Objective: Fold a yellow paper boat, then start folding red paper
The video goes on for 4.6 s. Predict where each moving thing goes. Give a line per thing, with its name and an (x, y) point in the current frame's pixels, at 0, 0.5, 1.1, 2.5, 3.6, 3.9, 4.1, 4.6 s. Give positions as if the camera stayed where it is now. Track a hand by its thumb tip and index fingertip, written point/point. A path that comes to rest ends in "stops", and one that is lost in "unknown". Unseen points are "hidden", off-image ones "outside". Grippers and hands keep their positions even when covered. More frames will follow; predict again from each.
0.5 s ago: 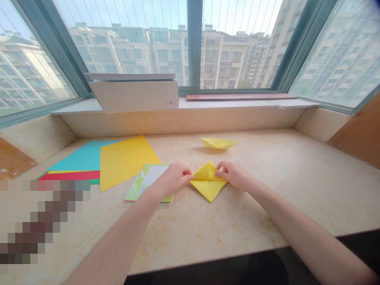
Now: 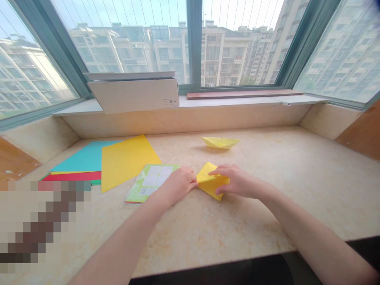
bright yellow folded paper boat: (211, 181) (219, 185) (222, 186) (227, 187) (215, 160) (217, 165) (217, 165) (210, 169)
left hand: (197, 183)/(194, 191) (193, 187)/(204, 193) (203, 194)/(203, 202) (218, 182)/(216, 183) (208, 157)/(208, 154) (211, 162)/(211, 159) (215, 164)/(212, 159) (203, 158)/(206, 164)
right hand: (216, 189)/(212, 182) (218, 183)/(215, 184) (215, 179)/(218, 182) (221, 169)/(221, 164) (224, 161)/(220, 169) (220, 162)/(215, 162) (221, 160)/(216, 163) (215, 166)/(214, 173)

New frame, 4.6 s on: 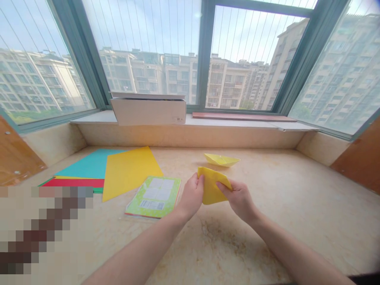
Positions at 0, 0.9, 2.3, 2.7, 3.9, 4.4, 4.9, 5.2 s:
bright yellow folded paper boat: (213, 185) (212, 186) (211, 176) (216, 179) (222, 177) (222, 178) (215, 166) (222, 171)
left hand: (206, 174)/(208, 180) (212, 173)/(210, 177) (210, 175)/(205, 162) (214, 181)/(215, 170) (225, 190)/(222, 197) (218, 183)/(223, 202) (214, 178)/(208, 164) (216, 187)/(214, 170)
right hand: (217, 183)/(216, 190) (218, 185)/(211, 184) (230, 177)/(221, 165) (230, 173)/(222, 175) (232, 174)/(229, 189) (232, 173)/(226, 187) (225, 175)/(227, 162) (222, 180)/(217, 180)

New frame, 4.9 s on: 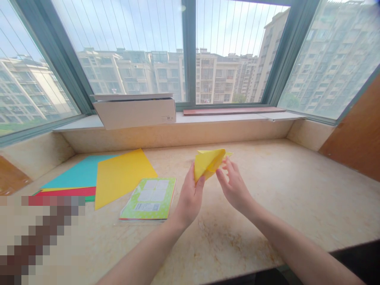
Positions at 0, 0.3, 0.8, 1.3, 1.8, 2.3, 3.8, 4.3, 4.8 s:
bright yellow folded paper boat: (207, 162) (214, 166) (213, 177) (211, 176) (214, 175) (209, 177) (213, 171) stops
left hand: (206, 175)/(200, 161) (209, 183)/(206, 166) (208, 191)/(211, 173) (204, 182)/(208, 171) (209, 186)/(216, 169) (216, 186)/(209, 176) (213, 177)/(211, 180) (206, 176)/(207, 190) (204, 176)/(204, 193)
right hand: (217, 170)/(219, 157) (214, 175)/(209, 176) (213, 190)/(205, 173) (215, 183)/(213, 164) (225, 175)/(216, 166) (225, 180)/(213, 169) (218, 170)/(223, 190) (220, 173)/(216, 194) (214, 179)/(213, 193)

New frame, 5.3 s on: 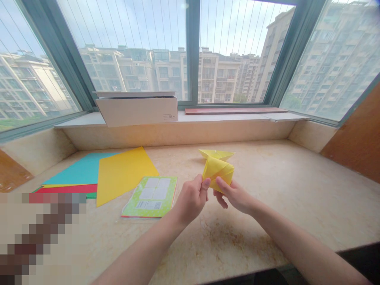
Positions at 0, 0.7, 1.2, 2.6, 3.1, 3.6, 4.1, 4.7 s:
bright yellow folded paper boat: (218, 173) (215, 176) (215, 192) (216, 193) (215, 181) (218, 177) (219, 184) (221, 179)
left hand: (209, 179)/(207, 192) (212, 178)/(209, 197) (217, 187)/(211, 174) (209, 178)/(209, 180) (198, 170)/(195, 168) (198, 176)/(199, 167) (216, 201)/(213, 182) (214, 195)/(216, 175)
right hand: (217, 178)/(214, 193) (219, 176)/(215, 195) (215, 186)/(224, 197) (217, 180)/(226, 194) (229, 170)/(229, 183) (240, 167)/(227, 171) (237, 172)/(226, 171) (246, 165)/(231, 167)

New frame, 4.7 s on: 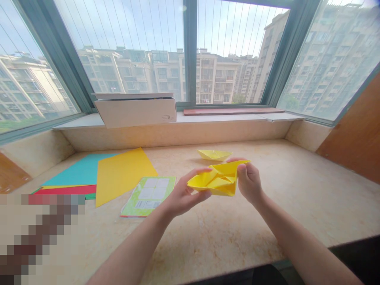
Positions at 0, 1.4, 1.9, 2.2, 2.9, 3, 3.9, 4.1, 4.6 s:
bright yellow folded paper boat: (218, 178) (211, 189) (218, 186) (217, 179) (212, 182) (212, 181) (206, 169) (212, 172) (211, 182)
left hand: (211, 193)/(213, 174) (217, 184)/(216, 194) (231, 199)/(227, 193) (216, 192)/(218, 196) (218, 198)/(212, 198) (215, 201)/(213, 200) (212, 181)/(210, 170) (211, 179)/(214, 176) (208, 183)/(211, 178)
right hand: (242, 164)/(228, 166) (225, 191)/(212, 169) (218, 182)/(219, 170) (214, 180)/(217, 179) (219, 167)/(213, 172) (220, 168)/(211, 173) (215, 172)/(206, 167) (211, 177)/(207, 172) (209, 178)/(205, 177)

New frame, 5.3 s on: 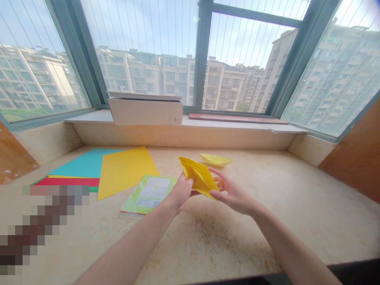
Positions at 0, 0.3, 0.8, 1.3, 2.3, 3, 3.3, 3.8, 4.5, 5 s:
bright yellow folded paper boat: (199, 177) (201, 176) (207, 184) (208, 181) (207, 180) (201, 179) (199, 178) (195, 179) (198, 175) (199, 177)
pale yellow paper boat: (216, 160) (216, 160) (216, 160) (216, 160) (215, 159) (218, 161) (234, 170) (235, 170) (247, 178) (248, 178)
left hand: (199, 178)/(202, 172) (195, 171)/(193, 164) (190, 171)/(190, 170) (198, 180)/(201, 179) (215, 177)/(207, 182) (191, 176)/(196, 174) (189, 171)/(190, 169) (172, 171)/(177, 170) (189, 175)/(195, 174) (188, 172)/(196, 168)
right hand: (210, 192)/(207, 169) (215, 184)/(208, 171) (224, 171)/(221, 178) (228, 170)/(229, 165) (217, 159)/(218, 154) (217, 162)/(218, 157) (233, 169)/(233, 164) (236, 171)/(230, 168) (233, 173)/(233, 170) (229, 174)/(228, 170)

